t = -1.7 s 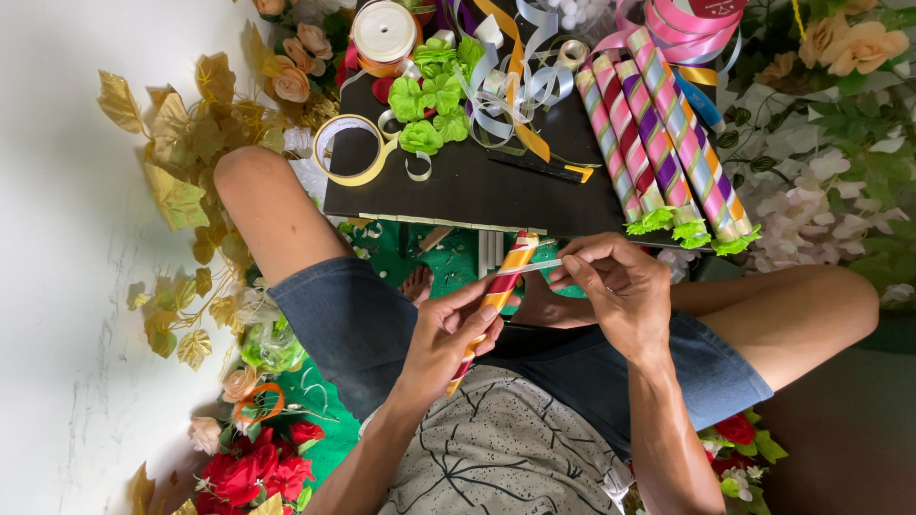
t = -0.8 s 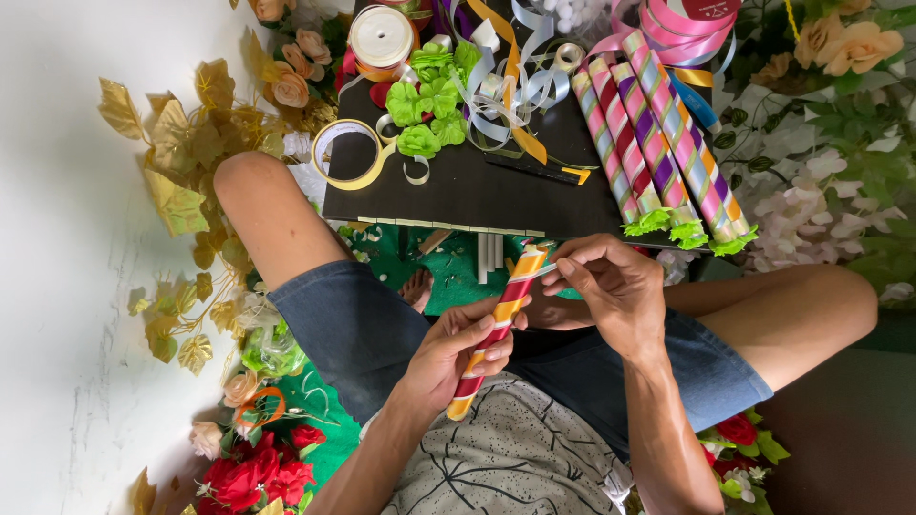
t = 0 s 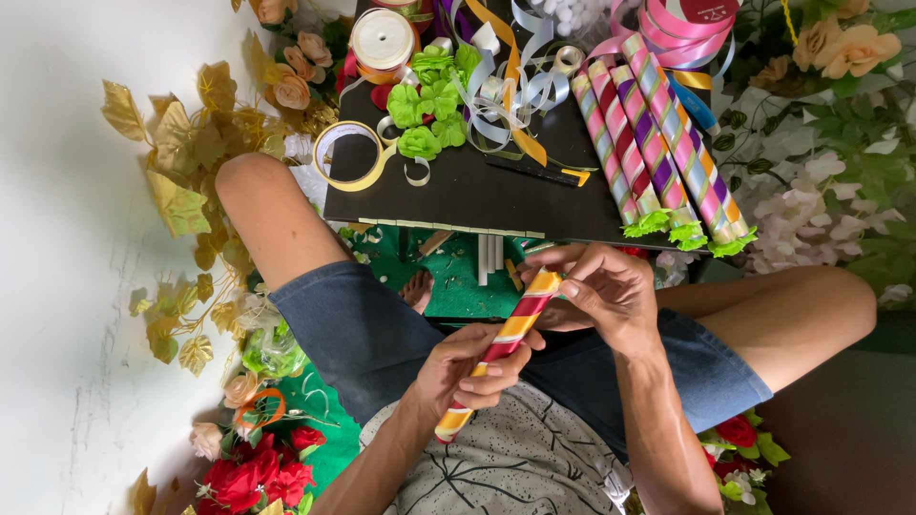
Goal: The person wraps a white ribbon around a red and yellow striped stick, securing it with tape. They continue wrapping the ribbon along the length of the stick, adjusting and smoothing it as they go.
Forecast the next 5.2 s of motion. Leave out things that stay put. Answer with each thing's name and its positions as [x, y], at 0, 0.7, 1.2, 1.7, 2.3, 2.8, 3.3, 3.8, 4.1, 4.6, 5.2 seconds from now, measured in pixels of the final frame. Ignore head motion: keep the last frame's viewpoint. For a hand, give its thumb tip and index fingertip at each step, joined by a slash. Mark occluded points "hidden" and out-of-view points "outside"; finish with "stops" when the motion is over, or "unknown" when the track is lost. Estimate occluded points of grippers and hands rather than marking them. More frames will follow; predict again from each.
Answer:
red and yellow striped stick: [498, 353] [509, 308] [472, 354] [395, 333] [425, 339] [441, 337] [443, 336] [442, 334] [442, 335] stops
small piece of tape: [537, 235] [537, 235] [537, 235] [537, 235] [527, 232] [443, 279] [443, 278] hidden hidden hidden hidden
left hand: [497, 339]/[540, 340] [507, 303]/[523, 274] [489, 294]/[517, 300] [378, 266]/[418, 256] [414, 275]/[449, 264] [435, 279]/[467, 280] [442, 282]/[468, 287] [444, 280]/[465, 275] [434, 278]/[462, 290] [431, 274]/[455, 301] [424, 265]/[455, 299]
right hand: [558, 278]/[564, 292] [513, 304]/[518, 311] [538, 282]/[537, 288] [543, 238]/[529, 249] [530, 233]/[528, 242] [457, 275]/[455, 284] [452, 276]/[456, 280] [447, 277]/[456, 279] [443, 278]/[448, 282] [443, 275]/[445, 282] [448, 305]/[442, 269]

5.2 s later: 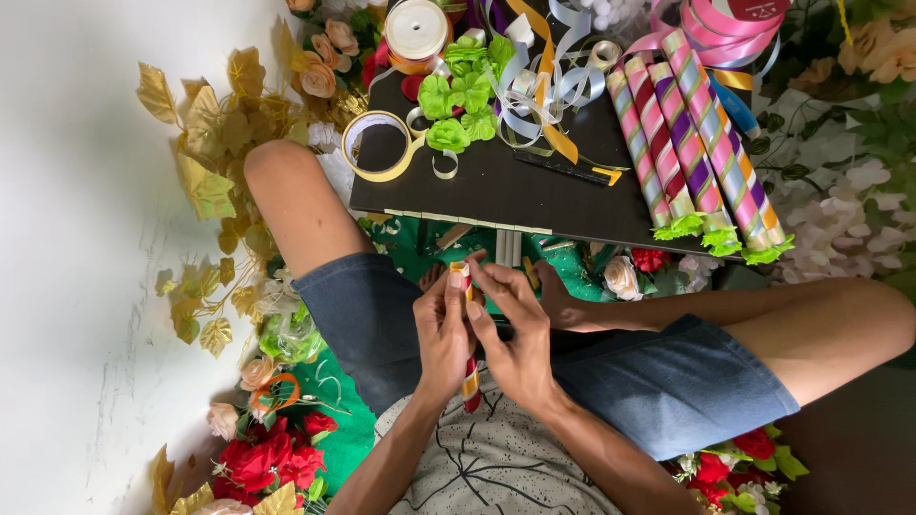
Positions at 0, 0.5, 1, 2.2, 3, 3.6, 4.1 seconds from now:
red and yellow striped stick: [468, 338] [445, 297] [430, 282] [438, 324] [423, 253] [502, 278] [493, 277]
thin white ribbon strip: hidden hidden hidden [601, 60] [473, 266] [504, 215] [533, 250]
left hand: [454, 259]/[484, 295] [369, 257]/[422, 229] [374, 255]/[398, 223] [457, 286]/[482, 273] [454, 215]/[472, 226] [534, 297]/[538, 296] [522, 295]/[527, 293]
right hand: [475, 300]/[472, 264] [479, 310]/[457, 336] [486, 298]/[475, 311] [617, 34]/[615, 49] [521, 322]/[524, 338] [510, 238]/[505, 232] [561, 209]/[559, 208]

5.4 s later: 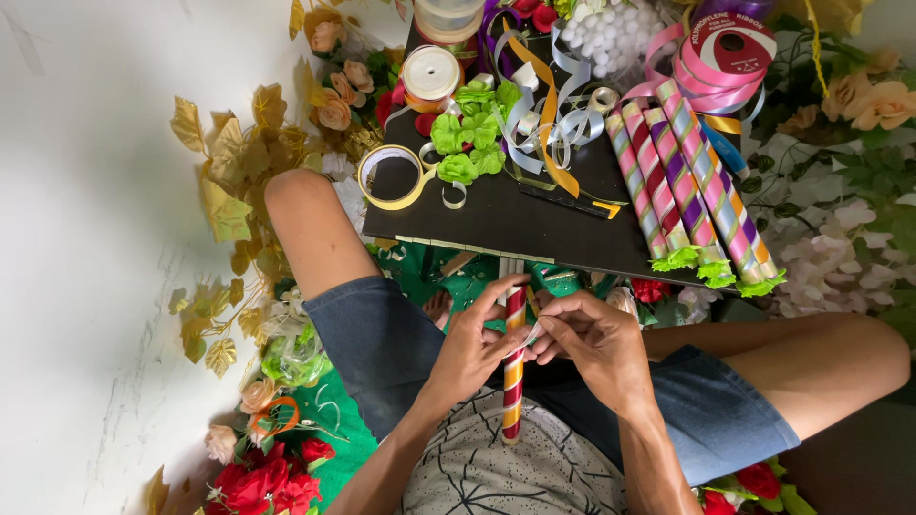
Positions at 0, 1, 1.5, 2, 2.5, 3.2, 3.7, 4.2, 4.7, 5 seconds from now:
red and yellow striped stick: [512, 363] [513, 372] [510, 373] [500, 373] [499, 376] [499, 375] [499, 378] [503, 380] [510, 383] [512, 383]
thin white ribbon strip: [527, 339] [525, 316] [521, 311] hidden hidden hidden hidden hidden hidden hidden
small piece of tape: [547, 260] [547, 260] [547, 260] [547, 260] [547, 260] [499, 314] [497, 316] hidden hidden hidden
left hand: [532, 330]/[527, 272] [525, 322]/[532, 282] [519, 320]/[525, 290] [501, 316]/[512, 288] [500, 323]/[512, 293] [503, 326]/[511, 294] [496, 326]/[505, 295] [502, 329]/[505, 283] [516, 341]/[517, 283] [516, 340]/[517, 281]
right hand: [545, 322]/[538, 317] [531, 310]/[527, 309] [540, 306]/[537, 300] [555, 267]/[545, 274] [548, 261]/[544, 271] [507, 313]/[510, 322] [500, 320]/[512, 317] [531, 296]/[519, 293] [518, 305]/[499, 318] [518, 311]/[502, 317]

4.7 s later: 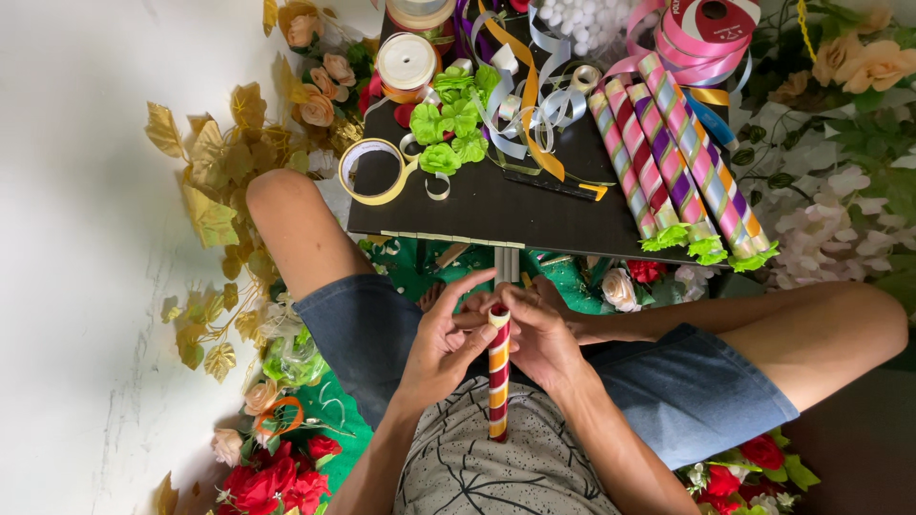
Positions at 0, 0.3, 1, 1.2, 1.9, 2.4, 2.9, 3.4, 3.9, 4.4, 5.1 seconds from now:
red and yellow striped stick: [498, 372] [500, 372] [496, 365] [491, 347] [516, 317] [516, 316] [518, 325] [523, 311] [528, 310] [530, 315] [513, 312]
left hand: [500, 330]/[498, 271] [501, 329]/[499, 270] [500, 316]/[490, 261] [477, 295]/[457, 247] [494, 289]/[500, 288] [488, 286]/[493, 296] [489, 285]/[488, 302] [493, 280]/[499, 290] [496, 284]/[500, 292] stops
right hand: [503, 293]/[485, 307] [503, 299]/[488, 307] [507, 312]/[484, 269] [488, 366]/[484, 333] [513, 328]/[515, 333] [516, 325]/[516, 335] [516, 330]/[515, 351] [525, 325]/[513, 324] [530, 320]/[519, 323] [535, 319]/[521, 332] [525, 291]/[505, 281]

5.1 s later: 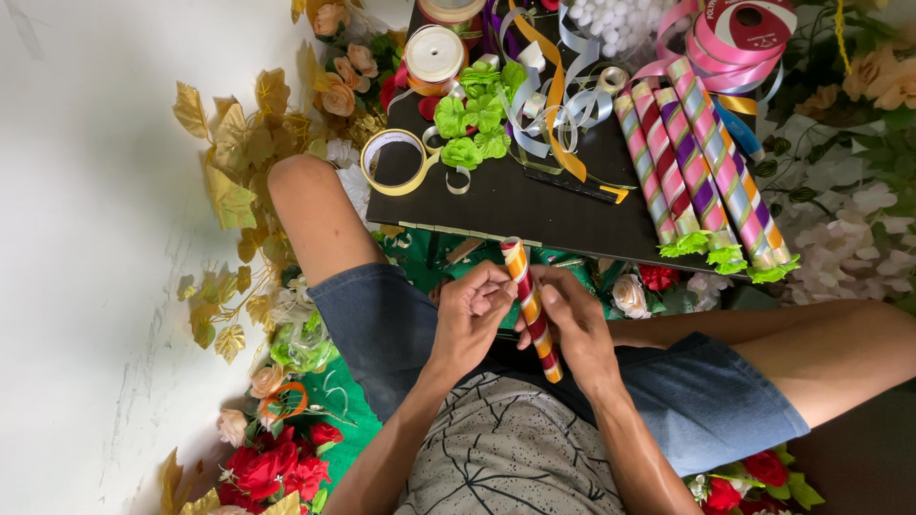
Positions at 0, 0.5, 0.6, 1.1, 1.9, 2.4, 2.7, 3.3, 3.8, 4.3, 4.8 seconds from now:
red and yellow striped stick: [532, 310] [525, 282] [521, 286] [550, 254] [559, 251] [578, 254] [590, 257] [596, 259] [591, 261] [591, 266] [594, 269]
thin white ribbon strip: [515, 280] [508, 277] [507, 277] [499, 274] [513, 282] [524, 286] [529, 286] [533, 288] [535, 289] [540, 291] [549, 293]
left hand: [519, 285]/[522, 294] [496, 279]/[497, 262] [505, 281]/[503, 254] [485, 260]/[484, 266] [485, 262]/[486, 264] [491, 261]/[491, 274] [497, 267]/[493, 283] [502, 271]/[501, 284] [501, 268]/[500, 285] [505, 273]/[521, 297] [509, 279]/[525, 313]
right hand: [546, 290]/[525, 279] [522, 289]/[525, 255] [520, 299]/[522, 258] [585, 326]/[584, 311] [538, 295]/[532, 303] [542, 293]/[539, 298] [553, 293]/[551, 298] [560, 293]/[561, 295] [559, 291]/[558, 294] [562, 291]/[564, 296] [549, 291]/[563, 300]

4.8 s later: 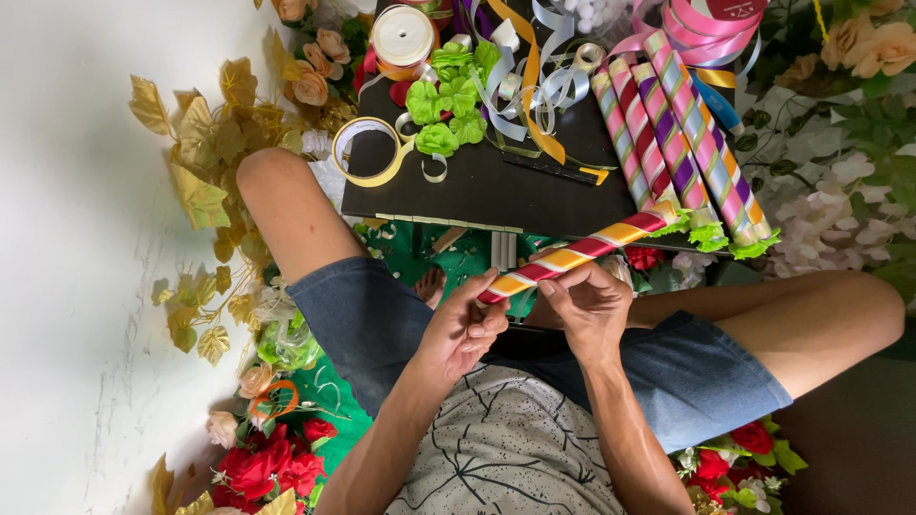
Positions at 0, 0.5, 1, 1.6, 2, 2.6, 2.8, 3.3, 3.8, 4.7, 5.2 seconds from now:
red and yellow striped stick: [575, 255] [578, 248] [543, 239] [540, 246] [539, 257] [545, 261] [546, 262] [551, 270] [583, 304] [542, 266] [512, 261]
thin white ribbon strip: [530, 282] [542, 275] [549, 283] [550, 280] [550, 282] [557, 278] [559, 278] [568, 282] [607, 326] [561, 282] [579, 265]
left hand: [490, 268]/[507, 302] [522, 291]/[522, 263] [494, 280]/[494, 255] [503, 293]/[506, 272] [502, 302]/[512, 283] [503, 306]/[519, 295] [503, 307]/[520, 298] [502, 314]/[532, 317] [520, 340]/[557, 364] [527, 297]/[534, 255] [505, 296]/[504, 251]
right hand: [529, 280]/[544, 289] [527, 275]/[537, 284] [583, 291]/[580, 300] [590, 282]/[586, 291] [590, 280]/[589, 287] [588, 274]/[588, 279] [587, 270]/[588, 276] [587, 274]/[582, 276] [603, 298]/[600, 284] [556, 275]/[555, 282] [624, 265]/[618, 269]

